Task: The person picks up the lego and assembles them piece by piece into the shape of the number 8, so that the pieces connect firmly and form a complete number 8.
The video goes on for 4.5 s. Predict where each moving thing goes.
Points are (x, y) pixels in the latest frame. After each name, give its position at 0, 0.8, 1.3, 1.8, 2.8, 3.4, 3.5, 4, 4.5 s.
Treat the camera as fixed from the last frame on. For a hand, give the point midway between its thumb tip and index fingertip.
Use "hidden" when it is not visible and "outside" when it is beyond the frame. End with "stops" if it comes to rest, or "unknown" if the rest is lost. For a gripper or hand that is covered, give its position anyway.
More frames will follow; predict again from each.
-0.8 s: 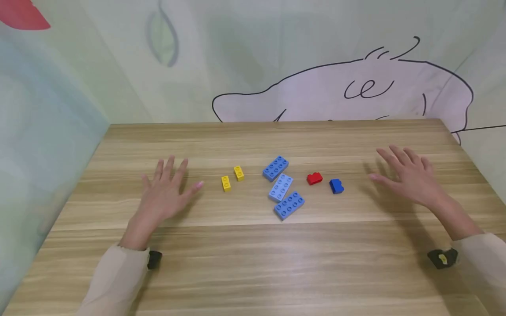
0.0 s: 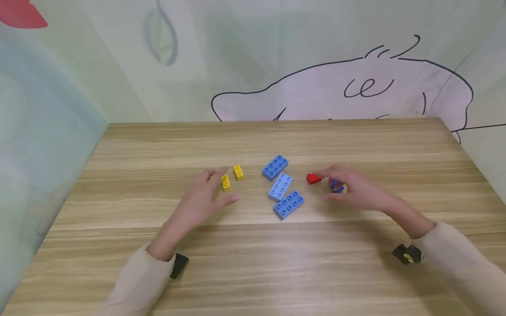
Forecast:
small yellow lego brick: (226, 183) (226, 183) (226, 183) (226, 183) (226, 182) (226, 181) (226, 181) (228, 183) (253, 190)
left hand: (224, 182) (259, 210) (245, 198) (221, 181) (217, 180) (216, 182) (216, 182) (220, 184) (244, 192)
right hand: (309, 187) (287, 198) (286, 199) (287, 202) stops

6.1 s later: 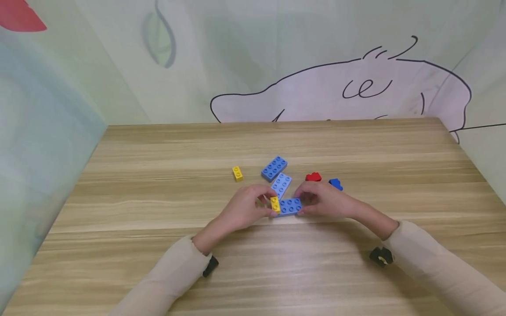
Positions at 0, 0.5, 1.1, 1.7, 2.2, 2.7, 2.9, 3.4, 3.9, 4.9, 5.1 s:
small dark blue lego brick: (336, 183) (336, 183) (336, 183) (336, 183) (336, 183) (336, 183) (336, 183) (335, 186) (335, 186) (308, 197) (302, 200)
right hand: (287, 206) (287, 206) (287, 206) (286, 206) (288, 201) (316, 182) (321, 184) (323, 186) (325, 186) (296, 197) (291, 201)

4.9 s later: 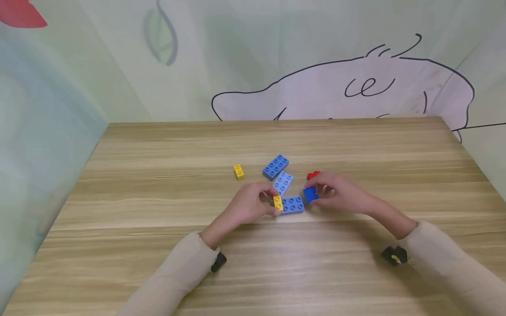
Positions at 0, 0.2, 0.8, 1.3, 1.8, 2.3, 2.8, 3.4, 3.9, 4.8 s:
small dark blue lego brick: (311, 195) (305, 198) (302, 201) (301, 200) (301, 200) (300, 200) (300, 201) (299, 200) (297, 197) (299, 201)
right hand: (298, 196) (293, 199) (289, 203) (288, 203) (287, 203) (285, 204) (285, 205) (285, 204) (283, 200) (276, 178)

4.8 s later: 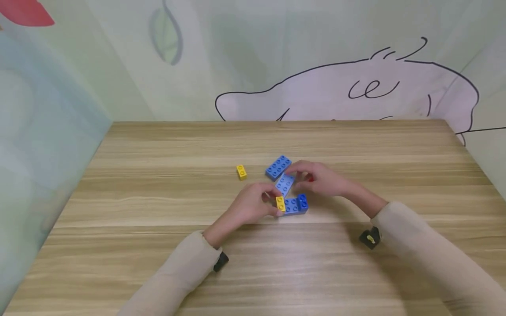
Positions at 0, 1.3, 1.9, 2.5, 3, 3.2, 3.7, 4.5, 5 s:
long light blue lego brick: (285, 183) (297, 179) (295, 197) stops
small red lego brick: (311, 177) (311, 177) hidden hidden hidden hidden hidden (322, 180) (321, 180)
right hand: (280, 180) (295, 179) (295, 196) (293, 199) (293, 199) (293, 199) (293, 200) (306, 181) (312, 175)

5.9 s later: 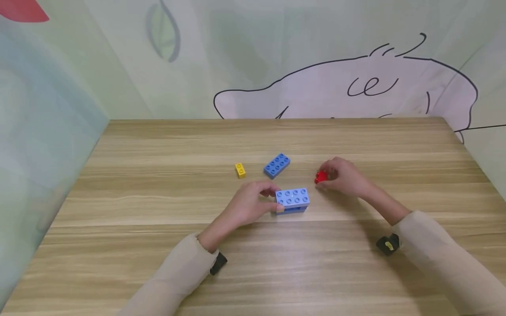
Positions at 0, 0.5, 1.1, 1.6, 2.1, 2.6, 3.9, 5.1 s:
small yellow lego brick: (240, 170) (240, 170) (240, 170) (240, 170) (240, 170) (240, 170) (240, 169) (280, 193)
small red lego brick: (321, 177) (312, 179) (305, 190) stops
left hand: (272, 199) (272, 199) (272, 199) (272, 199) (272, 198) (272, 198) (233, 170) (272, 193)
right hand: (309, 178) (302, 179) (295, 192) stops

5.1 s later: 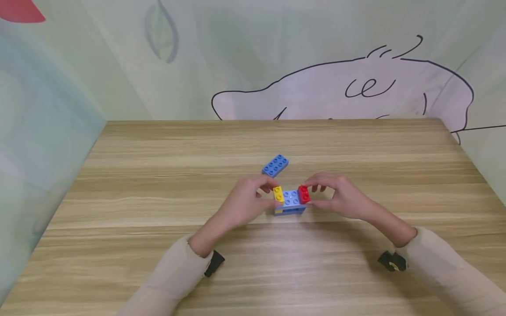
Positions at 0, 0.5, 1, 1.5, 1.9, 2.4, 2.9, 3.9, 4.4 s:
left hand: (271, 194) (271, 196) (272, 197) (271, 196) (271, 196) (261, 178) (259, 169) stops

